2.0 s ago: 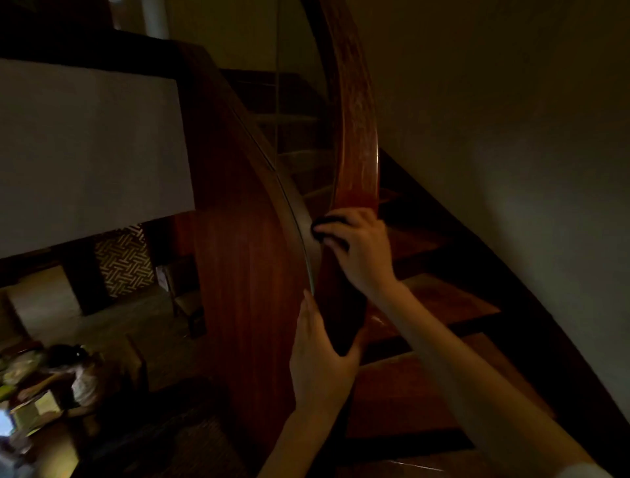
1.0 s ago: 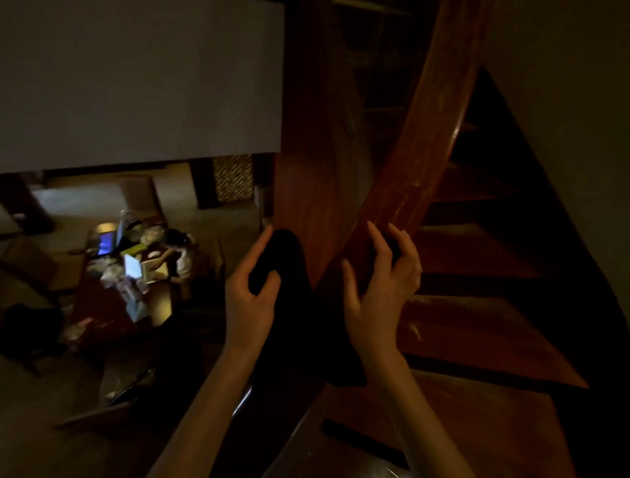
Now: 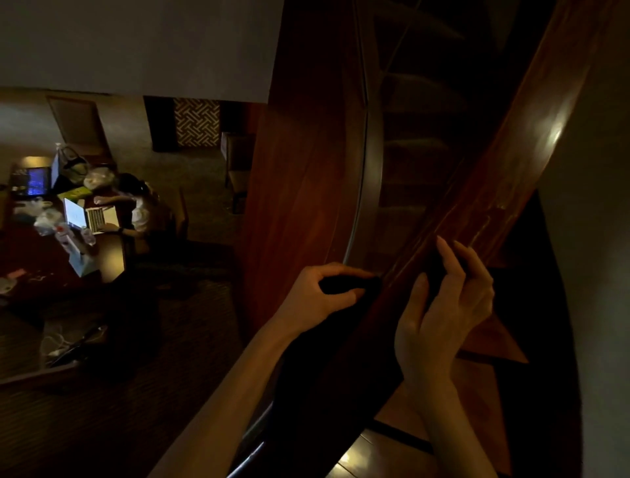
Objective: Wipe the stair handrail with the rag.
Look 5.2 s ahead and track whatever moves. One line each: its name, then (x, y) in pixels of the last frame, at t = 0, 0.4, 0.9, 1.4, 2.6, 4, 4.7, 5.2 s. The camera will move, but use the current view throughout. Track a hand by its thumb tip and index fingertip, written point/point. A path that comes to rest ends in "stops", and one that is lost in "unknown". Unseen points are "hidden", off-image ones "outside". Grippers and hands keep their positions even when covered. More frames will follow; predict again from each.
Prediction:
black rag: (340, 301) (364, 269) (361, 268) (346, 290) (434, 171) (411, 286) (432, 294) (552, 378)
left hand: (361, 291)/(369, 275) (390, 254)/(398, 236) (390, 253)/(401, 233) (370, 283)/(380, 267) (450, 159)/(458, 144) (418, 285)/(442, 262) (446, 318)/(480, 298) (626, 356)/(560, 315)
right hand: (425, 274)/(448, 243) (426, 275)/(444, 245) (427, 275)/(445, 247) (428, 272)/(440, 248) (429, 276)/(445, 249) (455, 288)/(472, 260) (496, 320)/(502, 297) (556, 398)/(531, 326)

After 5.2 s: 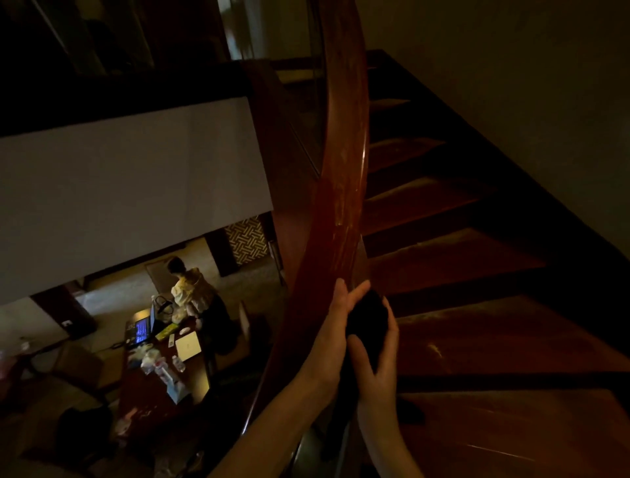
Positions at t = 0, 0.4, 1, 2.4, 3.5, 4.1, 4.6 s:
black rag: (364, 325) (368, 341) (352, 352) (358, 298) (336, 187) (331, 182) (377, 203)
left hand: (354, 287)/(376, 280) (345, 304)/(318, 265) (325, 306)/(316, 267) (327, 307)/(319, 267) (316, 305)/(310, 267) stops
right hand: (347, 335)/(375, 297) (349, 336)/(368, 305) (340, 328)/(345, 317) (349, 291)/(355, 274) (330, 189)/(325, 175) (321, 180)/(313, 165) (373, 191)/(378, 178)

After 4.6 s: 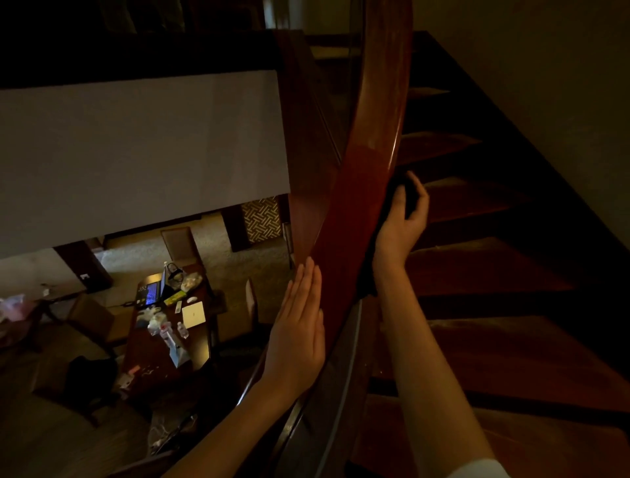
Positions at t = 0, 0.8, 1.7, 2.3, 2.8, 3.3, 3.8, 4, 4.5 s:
black rag: (402, 202) (373, 274) (325, 208) (245, 287) (307, 228) (228, 384) (302, 302) (359, 270) (409, 236)
left hand: (321, 308)/(318, 265) (321, 309)/(318, 265) (263, 310)/(271, 288) (248, 274)/(228, 248) (313, 216)/(319, 199) (245, 381)/(242, 369) (308, 288)/(301, 265) (339, 257)/(350, 230) (382, 209)/(370, 168)
right hand: (400, 188)/(407, 174) (363, 261)/(376, 241) (315, 204)/(315, 190) (315, 235)/(323, 211) (327, 261)/(332, 232) (325, 262)/(330, 236) (329, 299)/(323, 271) (365, 280)/(368, 242) (408, 223)/(422, 203)

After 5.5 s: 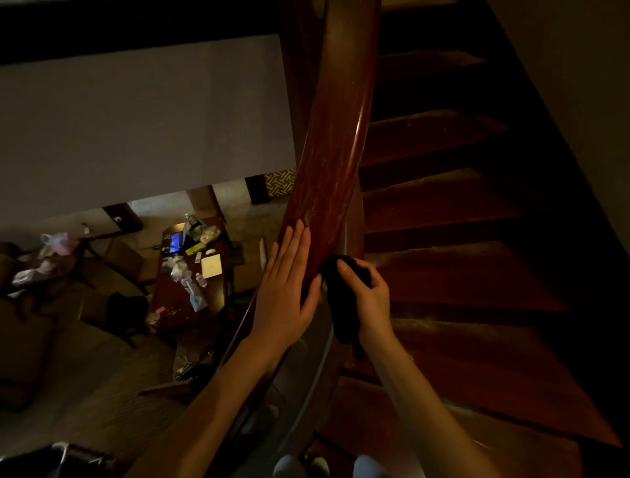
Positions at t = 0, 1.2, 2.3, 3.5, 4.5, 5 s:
black rag: (344, 291) (354, 247) (339, 281) (344, 179) (319, 163) (331, 186)
left hand: (320, 270)/(305, 226) (318, 258)/(294, 217) (307, 255)/(295, 218) (286, 263)/(258, 237) (276, 271)/(264, 251) (236, 352)/(221, 330)
right hand: (336, 265)/(339, 260) (351, 220)/(360, 214) (325, 270)/(334, 260) (324, 188)/(322, 168) (312, 169)/(305, 148) (289, 183)/(278, 169)

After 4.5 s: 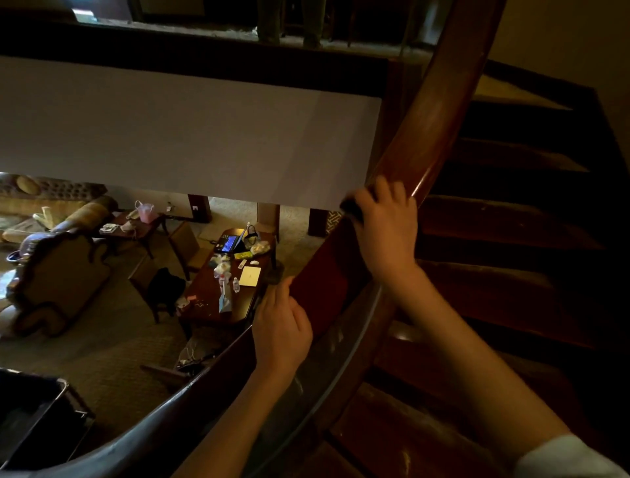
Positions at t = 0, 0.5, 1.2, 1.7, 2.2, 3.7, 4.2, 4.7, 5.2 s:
black rag: (366, 212) (370, 236) (370, 236) (248, 297) (288, 251) (310, 259) (308, 259) (363, 191) (356, 204)
left hand: (291, 297)/(289, 275) (227, 359)/(223, 332) (240, 366)/(226, 333) (224, 272)/(241, 256) (294, 239)/(290, 222) (325, 239)/(330, 244) (322, 251)/(333, 244) (373, 168)/(376, 172) (368, 185)/(372, 185)
right hand: (357, 215)/(358, 196) (331, 221)/(327, 206) (339, 221)/(342, 204) (244, 247)/(232, 235) (337, 233)/(349, 210) (376, 235)/(410, 224) stops

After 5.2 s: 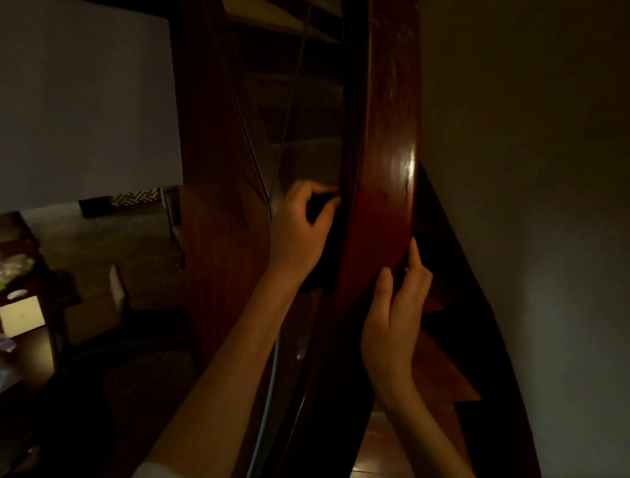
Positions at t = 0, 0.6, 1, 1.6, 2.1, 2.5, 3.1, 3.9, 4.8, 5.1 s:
black rag: (323, 225) (350, 173) (381, 316) (487, 281) (399, 298) (402, 273) (402, 271) (410, 269) (415, 181) (417, 207)
left hand: (334, 197)/(335, 194) (364, 162)/(355, 153) (392, 314)/(392, 293) (506, 297)/(504, 251) (404, 261)/(396, 215) (404, 262)/(397, 214) (405, 262)/(404, 212) (397, 261)/(401, 211) (399, 257)/(393, 211) (398, 258)/(392, 212)
right hand: (389, 268)/(415, 239) (391, 266)/(417, 238) (416, 275)/(414, 244) (469, 271)/(455, 250) (404, 259)/(400, 255) (395, 233)/(400, 240) (403, 224)/(402, 215) (398, 226)/(407, 216) (415, 152)/(417, 145) (419, 173)/(419, 179)

